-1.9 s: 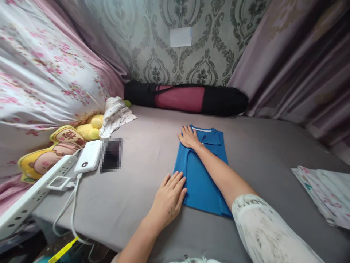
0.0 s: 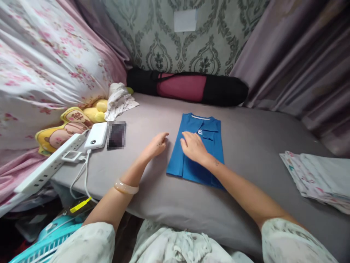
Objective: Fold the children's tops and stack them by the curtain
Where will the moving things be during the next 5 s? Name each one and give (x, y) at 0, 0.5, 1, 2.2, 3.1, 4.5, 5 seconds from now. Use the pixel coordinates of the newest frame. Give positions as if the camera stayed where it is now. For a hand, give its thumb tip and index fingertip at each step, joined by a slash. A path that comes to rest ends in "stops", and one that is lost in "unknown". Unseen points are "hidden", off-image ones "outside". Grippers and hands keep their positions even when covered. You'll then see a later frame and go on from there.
left hand: (165, 139)/(170, 135) (182, 125)/(188, 121) (184, 121)/(188, 120) (188, 117)/(191, 116) (197, 124)/(193, 118) (198, 128)/(193, 122) (198, 137)/(193, 127)
right hand: (183, 140)/(182, 135) (202, 120)/(203, 121) (200, 120)/(199, 119) (187, 128)/(188, 120) (204, 124)/(210, 120) (203, 127)/(208, 121) (202, 136)/(205, 128)

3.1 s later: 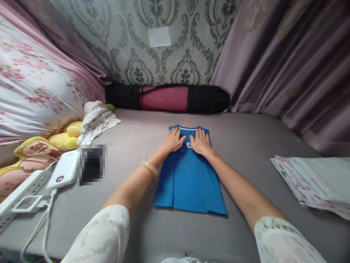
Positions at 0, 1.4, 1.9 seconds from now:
left hand: (185, 137)/(180, 130) (186, 141)/(180, 134) (187, 152)/(180, 140)
right hand: (192, 136)/(198, 130) (191, 139)/(196, 132) (191, 151)/(193, 140)

